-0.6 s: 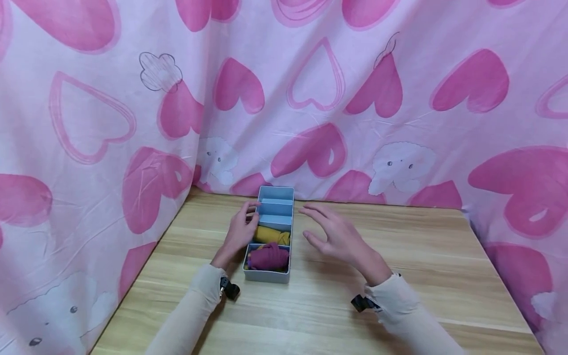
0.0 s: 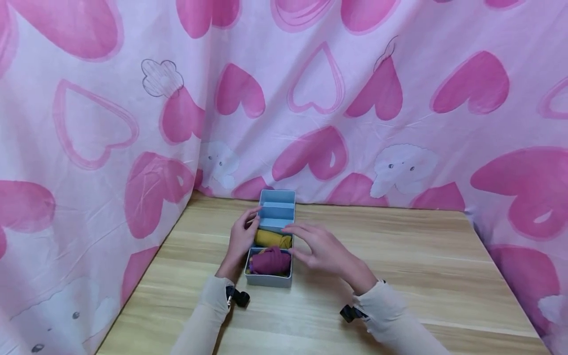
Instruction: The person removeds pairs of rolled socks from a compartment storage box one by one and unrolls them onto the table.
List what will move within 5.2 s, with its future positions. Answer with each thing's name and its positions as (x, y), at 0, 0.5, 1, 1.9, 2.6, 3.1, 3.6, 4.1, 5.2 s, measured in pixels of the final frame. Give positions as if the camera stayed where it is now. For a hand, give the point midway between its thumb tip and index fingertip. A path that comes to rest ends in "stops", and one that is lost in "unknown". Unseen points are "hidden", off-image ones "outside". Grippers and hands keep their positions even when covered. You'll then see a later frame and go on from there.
right hand: (285, 243) (273, 258) (268, 264) (268, 263) (268, 268) (268, 269) (269, 270) (269, 269) (272, 266)

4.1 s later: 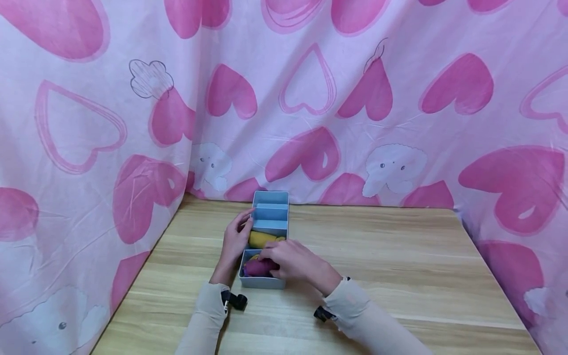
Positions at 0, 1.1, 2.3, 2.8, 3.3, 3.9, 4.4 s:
maroon and purple pair of socks: (260, 267) (261, 266) (269, 257) (289, 250) (308, 264) (317, 260) (315, 260)
right hand: (263, 271) (266, 268) (276, 259) (296, 255) (317, 266) (323, 259) (320, 269)

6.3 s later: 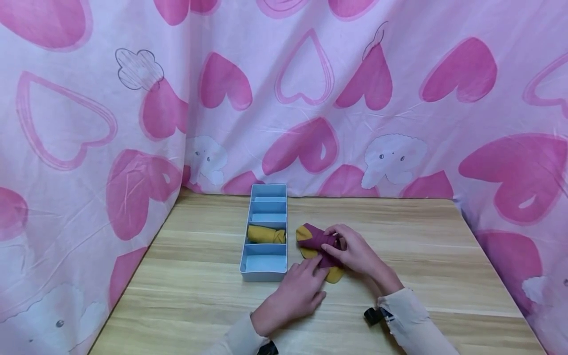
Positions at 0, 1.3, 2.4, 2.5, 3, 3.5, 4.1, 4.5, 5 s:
left hand: (330, 283) (327, 284) (330, 284) (329, 284) (329, 288) (329, 290) (330, 293) stops
right hand: (324, 243) (323, 232) (322, 229) (322, 228) (321, 228) (322, 231) (326, 223) stops

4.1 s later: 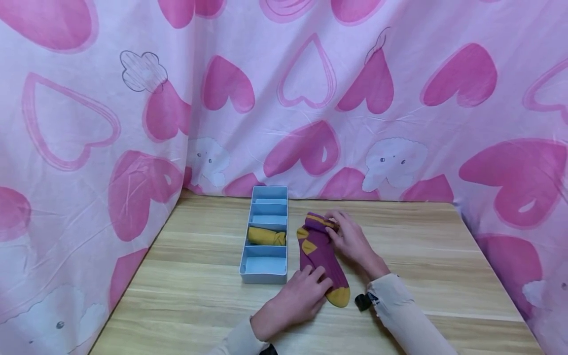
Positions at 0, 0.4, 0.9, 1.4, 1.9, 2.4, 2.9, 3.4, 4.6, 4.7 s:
left hand: (331, 296) (332, 297) (333, 297) (333, 299) (335, 306) (336, 311) (337, 313) (339, 315) (328, 256) (327, 255)
right hand: (327, 225) (325, 228) (325, 225) (326, 224) (326, 220) (328, 221) (329, 217) (334, 216) (328, 230) (328, 230)

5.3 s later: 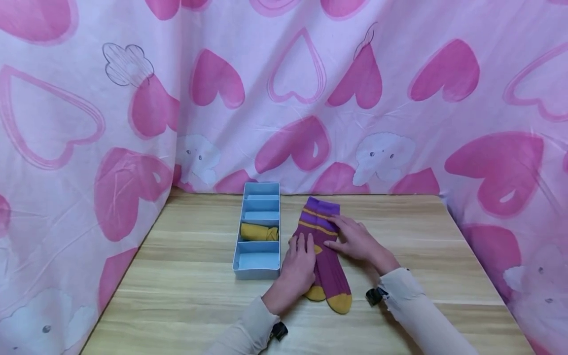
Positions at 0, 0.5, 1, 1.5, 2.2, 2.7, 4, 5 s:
left hand: (313, 253) (310, 253) (311, 253) (318, 244) (277, 219) (250, 212) (243, 214) (244, 214)
right hand: (328, 231) (334, 230) (329, 228) (328, 225) (300, 223) (277, 228) (259, 234) (261, 236)

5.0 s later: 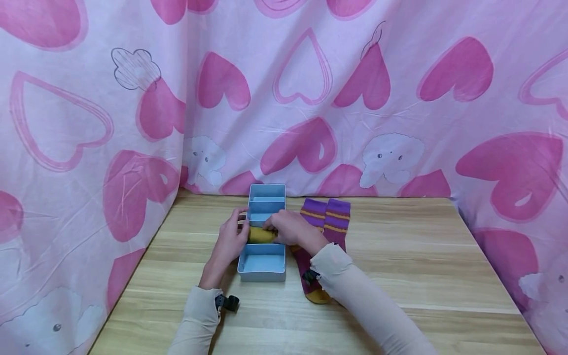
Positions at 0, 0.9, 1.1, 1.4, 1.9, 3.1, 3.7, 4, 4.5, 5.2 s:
mustard yellow pair of socks: (261, 235) (262, 234) (262, 233) (263, 228) (268, 224) (287, 226) (309, 235) (325, 239) (345, 245) (362, 251)
right hand: (266, 238) (269, 234) (269, 232) (270, 230) (274, 226) (293, 222) (317, 231) (331, 234) (352, 241) (368, 248)

